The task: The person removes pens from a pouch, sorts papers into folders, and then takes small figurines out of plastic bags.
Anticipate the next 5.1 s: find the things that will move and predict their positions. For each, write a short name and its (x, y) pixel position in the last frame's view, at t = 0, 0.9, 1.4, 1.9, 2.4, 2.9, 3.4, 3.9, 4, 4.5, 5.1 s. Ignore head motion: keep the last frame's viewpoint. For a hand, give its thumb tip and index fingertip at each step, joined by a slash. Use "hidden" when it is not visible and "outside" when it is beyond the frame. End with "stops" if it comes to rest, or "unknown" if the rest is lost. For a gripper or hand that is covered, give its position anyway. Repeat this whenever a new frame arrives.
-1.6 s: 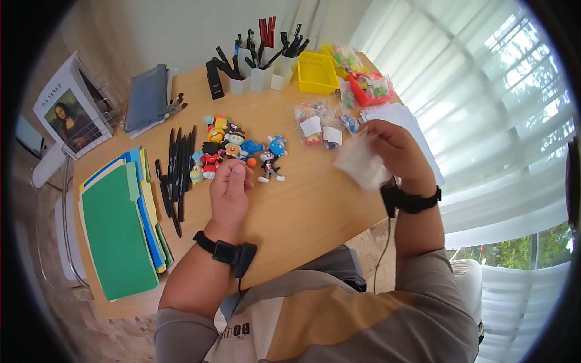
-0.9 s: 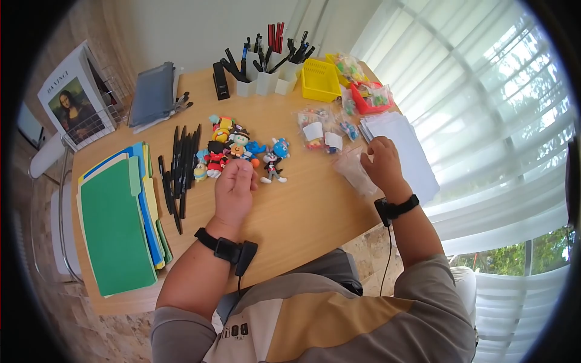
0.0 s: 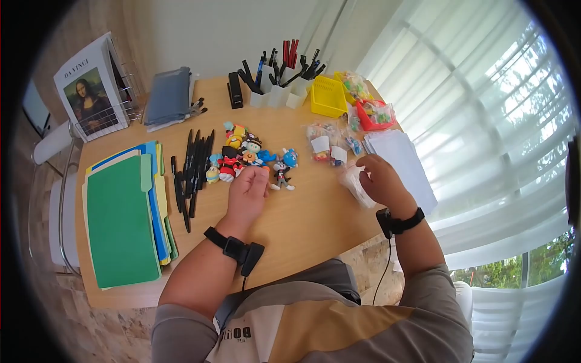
clear zip bag with white label: (320, 144) (295, 146) (277, 154) (281, 156) (276, 158) (277, 155) (273, 155) (267, 158) (266, 159) (267, 163) (269, 162)
yellow and red figurine with teal hat: (320, 155) (293, 144) (278, 161) (277, 163) (275, 162) (275, 160) (271, 158) (265, 161) (264, 161) (267, 165) (267, 165)
left hand: (264, 169)/(268, 177) (263, 168)/(267, 176) (278, 177)/(275, 171) (272, 178)/(266, 173) (264, 171)/(259, 165) (271, 173)/(268, 163) (259, 165)/(261, 162) (261, 167)/(257, 157) (261, 168)/(256, 159) (269, 175)/(260, 164) (255, 167)/(258, 166)
right hand: (364, 174)/(359, 168) (295, 147)/(302, 136) (283, 164)/(276, 140) (289, 159)/(294, 135) (282, 156)/(280, 152) (287, 148)/(284, 151) (297, 147)/(286, 144) (278, 166)/(271, 152) (277, 168)/(270, 153) (275, 171)/(270, 161) (280, 170)/(272, 152)

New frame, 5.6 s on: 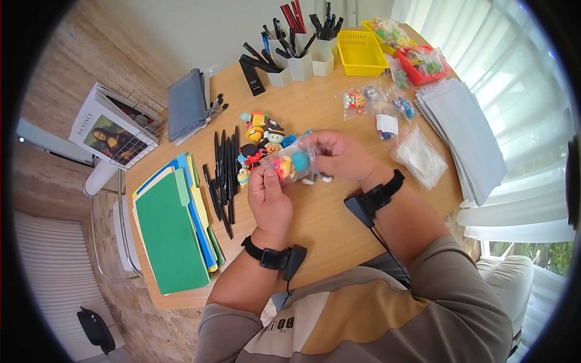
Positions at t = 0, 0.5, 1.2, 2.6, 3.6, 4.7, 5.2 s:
clear zip bag with white label: (292, 162) (293, 161) (297, 159) (305, 162) (306, 172) stops
yellow and red figurine with teal hat: (292, 164) (291, 163) (295, 163) (304, 162) (303, 171) stops
left hand: (268, 169)/(278, 165) (265, 168)/(276, 164) (272, 167)/(281, 164) (311, 182)/(288, 152) (316, 180)/(301, 157) stops
right hand: (310, 163)/(300, 150) (311, 158)/(301, 147) (315, 162)/(304, 148) (321, 154)/(308, 141) (315, 178)/(309, 165) (315, 181)/(305, 170) (314, 177)/(309, 172)

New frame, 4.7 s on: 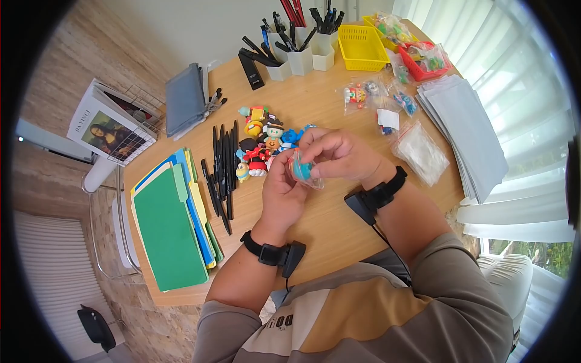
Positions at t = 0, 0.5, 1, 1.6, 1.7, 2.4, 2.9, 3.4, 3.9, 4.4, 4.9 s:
clear zip bag with white label: (305, 171) (306, 171) (305, 171) (300, 167) (300, 166) (299, 166) (304, 157) (307, 158) (292, 152) (301, 147) (305, 147)
yellow and red figurine with teal hat: (302, 170) (303, 170) (303, 170) (299, 161) (299, 161) (297, 160) (308, 142) (313, 114) (288, 110) stops
left hand: (314, 177)/(301, 150) (314, 177)/(301, 151) (313, 178)/(301, 151) (313, 176)/(304, 153) (313, 175)/(305, 152) (313, 176)/(299, 155) (311, 171)/(301, 154) (303, 172)/(296, 161) (298, 167)/(279, 160) (287, 166)/(285, 162) (285, 165)/(278, 160)
right hand: (315, 176)/(305, 164) (314, 172)/(309, 167) (312, 167)/(307, 164) (307, 175)/(295, 150) (306, 173)/(295, 148) (309, 166)/(295, 143) (311, 147)/(305, 129) (321, 113)/(329, 106) (316, 137)/(312, 121) (318, 132)/(318, 115) (325, 122)/(328, 110)

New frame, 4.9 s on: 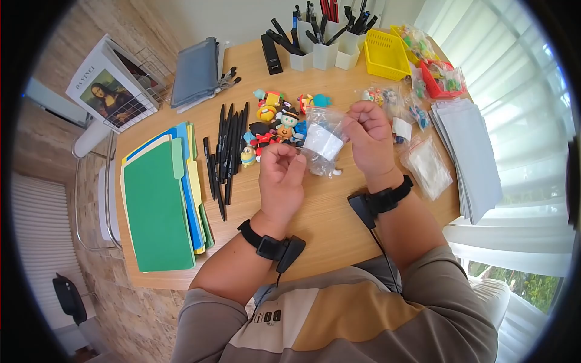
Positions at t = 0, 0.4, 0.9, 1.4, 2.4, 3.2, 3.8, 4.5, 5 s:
clear zip bag with white label: (323, 142) (296, 146) (304, 150) (307, 151) (304, 163) (318, 179) stops
left hand: (299, 156)/(293, 149) (304, 162)/(308, 143) (305, 161)/(313, 145) (306, 160)/(312, 143) (304, 156)/(307, 140) (311, 165)/(302, 159) stops
right hand: (347, 120)/(352, 108) (331, 148)/(320, 135) (320, 156)/(316, 126) (320, 154)/(319, 127) (317, 166)/(315, 155) (323, 166)/(322, 166) (321, 165)/(324, 161) (324, 168)/(326, 163) (323, 167)/(321, 162)

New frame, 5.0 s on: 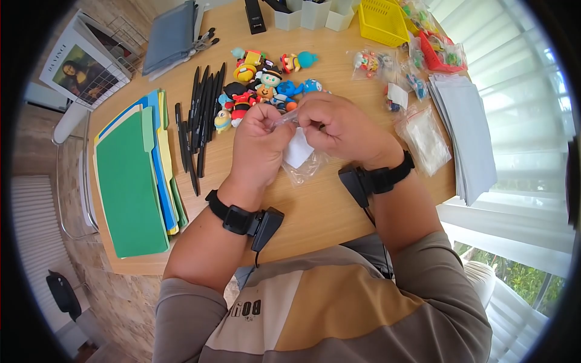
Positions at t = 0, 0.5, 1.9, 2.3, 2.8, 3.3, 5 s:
clear zip bag with white label: (299, 148) (301, 127) (296, 137) stops
left hand: (293, 124)/(281, 118) (287, 119)/(284, 107) (262, 107)/(284, 116) (264, 107)/(286, 105) (263, 108)/(285, 110) (265, 106)/(291, 105) (264, 105)/(288, 111)
right hand: (308, 131)/(306, 125) (311, 111)/(310, 106) (308, 105)/(303, 100) (310, 100)/(303, 93) stops

